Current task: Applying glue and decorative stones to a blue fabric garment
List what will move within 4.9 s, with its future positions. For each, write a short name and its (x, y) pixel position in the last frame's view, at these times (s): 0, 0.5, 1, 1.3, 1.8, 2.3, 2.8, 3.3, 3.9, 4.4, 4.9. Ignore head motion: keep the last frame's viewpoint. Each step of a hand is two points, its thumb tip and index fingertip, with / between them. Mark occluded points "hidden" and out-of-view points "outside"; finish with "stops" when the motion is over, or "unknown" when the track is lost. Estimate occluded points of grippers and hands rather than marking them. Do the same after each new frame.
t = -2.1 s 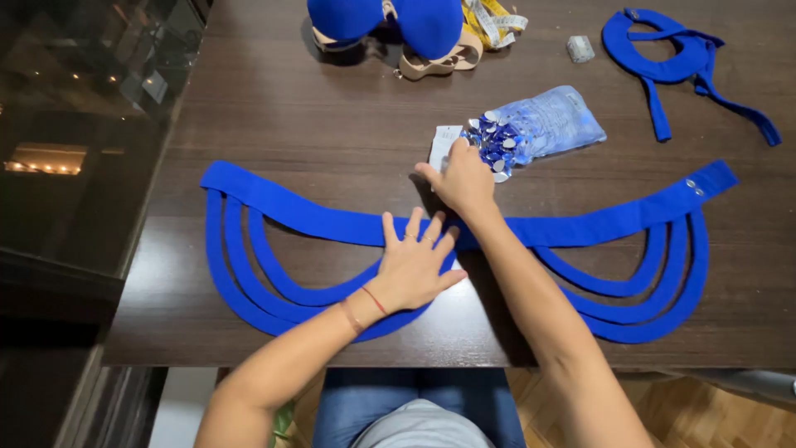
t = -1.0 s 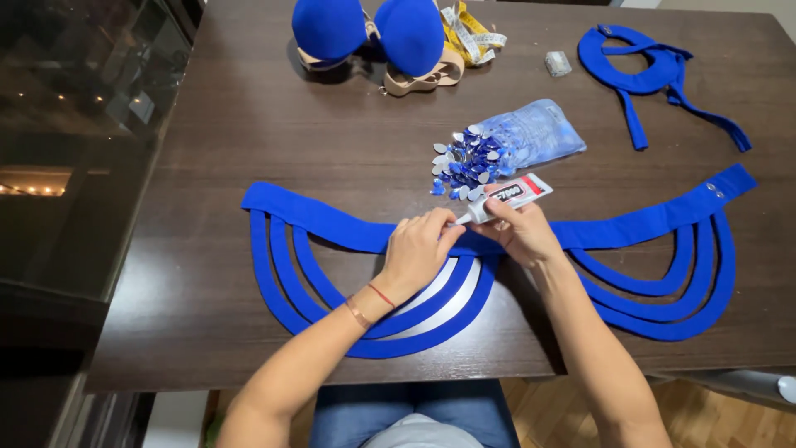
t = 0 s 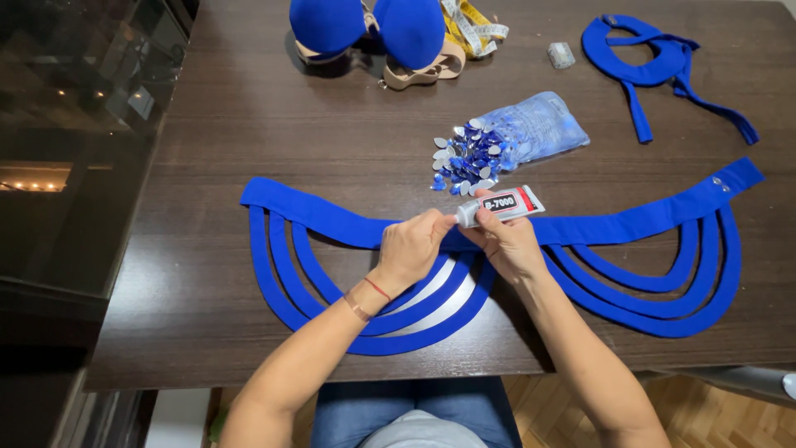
B-7000 glue tube: (499, 207) (498, 207) (500, 202) (510, 200) (539, 199) (548, 188) (547, 189) (547, 189) (537, 190) (510, 221) (505, 244)
small white glue cap: (450, 220) (450, 220) (453, 218) (442, 216) (411, 181) (401, 173) (392, 166) stops
blue teardrop rhinestone: hidden hidden hidden hidden hidden hidden hidden hidden (437, 217) (429, 227) (428, 233)
left hand: (455, 220)/(434, 234) (455, 221)/(440, 228) (453, 223)/(445, 222) (438, 208)/(429, 230) (411, 184)/(406, 180) (430, 188)/(432, 170) (441, 176)/(440, 180) (440, 183)/(440, 185) (438, 203)/(432, 189) (421, 224)/(415, 207) (420, 231)/(413, 210)
right hand: (478, 211)/(477, 192) (477, 212)/(476, 195) (482, 207)/(482, 192) (489, 205)/(491, 190) (521, 201)/(517, 188) (536, 189)/(536, 187) (535, 186)/(536, 184) (536, 183)/(535, 184) (534, 187)/(529, 177) (482, 221)/(501, 196) (461, 246)/(486, 223)

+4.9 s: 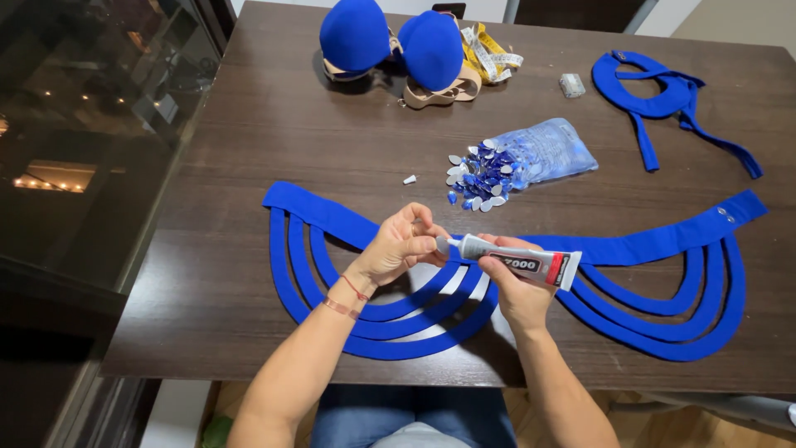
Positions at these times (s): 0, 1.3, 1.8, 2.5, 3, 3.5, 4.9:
B-7000 glue tube: (517, 259) (526, 252) (552, 217) (524, 232) (524, 235) (520, 237) (520, 244)
right hand: (475, 259)/(499, 238) (489, 248)/(509, 235) (560, 210)/(566, 194) (582, 203)/(557, 219) (592, 217)/(555, 230) (595, 221)/(549, 235) (600, 223)/(548, 243)

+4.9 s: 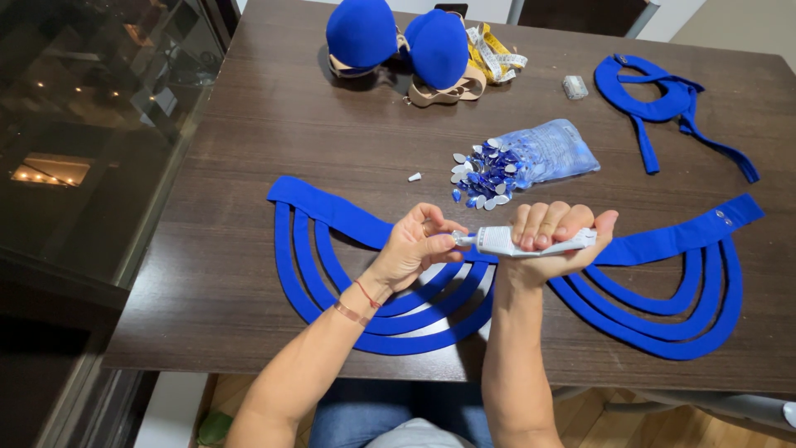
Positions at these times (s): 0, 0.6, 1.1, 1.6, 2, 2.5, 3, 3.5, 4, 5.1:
B-7000 glue tube: (531, 241) (535, 242) (538, 241) (537, 235) (534, 214) (498, 192) (449, 198) (435, 209) (437, 201) (437, 201)
blue fabric belt with looped straps: (511, 251) (511, 251) (511, 251) (511, 251) (511, 251) (511, 251) (511, 251) (511, 251) (511, 251) (491, 241)
blue teardrop rhinestone: (459, 238) (458, 238) (459, 237) (458, 237) (457, 236) (446, 223) (372, 187) (298, 211) hidden hidden
left hand: (452, 238)/(441, 222) (452, 239)/(440, 222) (451, 237)/(440, 221) (451, 236)/(438, 220) (451, 236)/(439, 220) (439, 220)/(434, 206) (365, 186)/(356, 174) (292, 206)/(280, 197) (280, 209)/(271, 202) (464, 271)/(453, 258)
right hand: (611, 221)/(560, 240) (616, 223)/(563, 242) (616, 221)/(567, 239) (612, 218)/(570, 230) (620, 194)/(571, 203) (523, 164)/(530, 159) (465, 190)/(474, 185) (442, 215)/(459, 210) (363, 219)/(362, 210) (491, 267)/(488, 246)

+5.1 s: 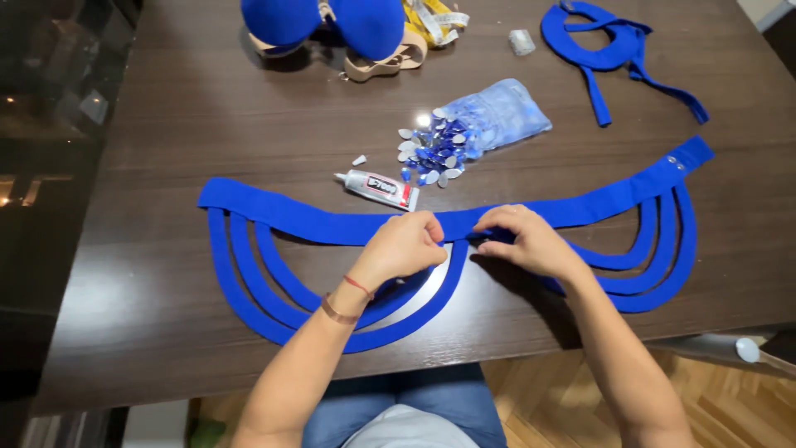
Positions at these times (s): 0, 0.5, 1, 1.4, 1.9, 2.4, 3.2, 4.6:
blue fabric belt with looped straps: (476, 224) (477, 229) (461, 228) stops
left hand: (447, 258)/(437, 243) (419, 256)/(412, 243) (442, 245)/(430, 230) (447, 241)/(433, 210) (442, 238)/(437, 212) (446, 231)/(434, 210) (430, 274)/(428, 249) (430, 277)/(415, 264)
right hand: (477, 250)/(474, 229) (474, 247)/(470, 241) (449, 247)/(446, 240) (453, 248)/(450, 242) (458, 277)/(456, 268) (449, 280)/(446, 270) (450, 269)/(437, 248) (451, 276)/(435, 254)

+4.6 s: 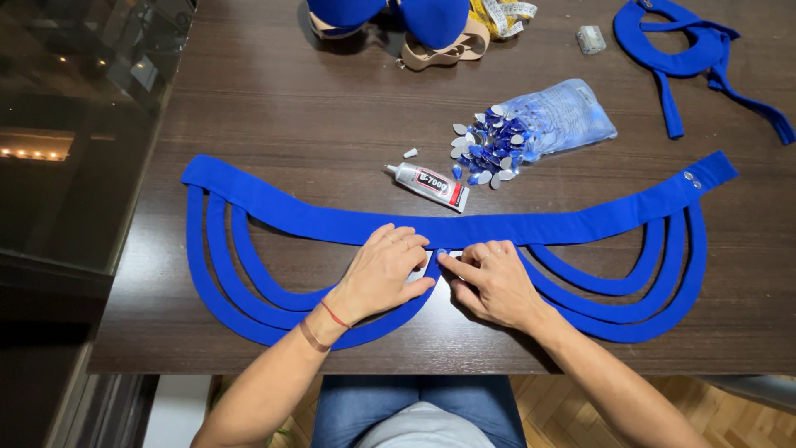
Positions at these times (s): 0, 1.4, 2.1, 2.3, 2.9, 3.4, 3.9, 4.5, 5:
B-7000 glue tube: (430, 185) (430, 185) (430, 185) (430, 185) (430, 185) (424, 181) (452, 158) (512, 165) (519, 196)
blue teardrop rhinestone: hidden hidden hidden hidden (423, 229) (403, 219) (392, 207) (417, 226) (421, 231)
left hand: (432, 282)/(417, 268) (432, 282)/(416, 269) (406, 231)/(402, 220) (411, 228)/(406, 220) (424, 241)/(421, 221) (409, 225)/(403, 208) (401, 215)/(391, 198) (425, 237)/(417, 217) (427, 243)/(419, 225)
right hand: (455, 282)/(439, 259) (452, 283)/(437, 256) (480, 170)/(482, 171) (482, 174)/(484, 170) (430, 228)/(432, 206) (429, 181)/(434, 164) (453, 163)/(460, 158) (523, 172)/(524, 165) (583, 154)/(547, 178)

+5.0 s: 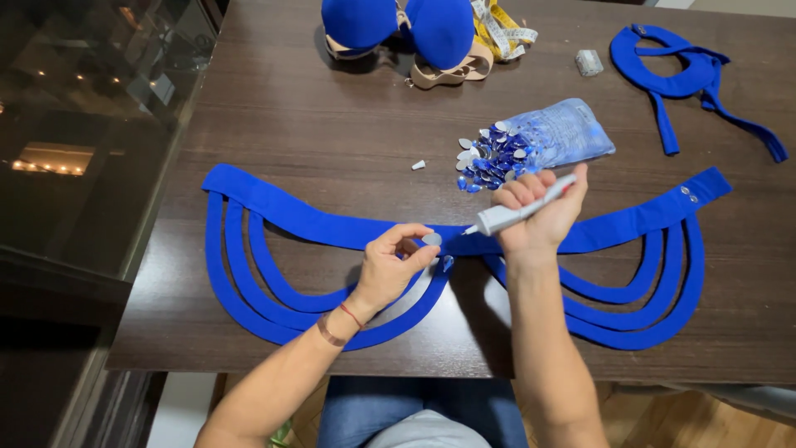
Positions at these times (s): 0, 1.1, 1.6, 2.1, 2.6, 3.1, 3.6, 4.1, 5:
B-7000 glue tube: (525, 207) (500, 228) (503, 225) (505, 226) (509, 226) (511, 225) (493, 189) (456, 192) (484, 196)
blue teardrop rhinestone: (432, 239) (436, 242) (437, 244) (435, 241) (435, 242) (436, 243) (435, 239) (439, 245) (455, 296)
left hand: (437, 249)/(429, 233) (443, 253)/(437, 232) (445, 253)/(439, 235) (442, 249)/(434, 231) (443, 252)/(435, 232) (443, 251)/(435, 233) (440, 251)/(430, 230) (445, 254)/(437, 235) (449, 311)/(459, 307)
right hand: (586, 167)/(552, 189) (560, 189)/(527, 221) (564, 188)/(532, 221) (569, 190)/(533, 223) (572, 190)/(537, 223) (573, 189)/(540, 221) (541, 139)/(515, 149) (439, 193)/(444, 185) (462, 308)/(453, 282)

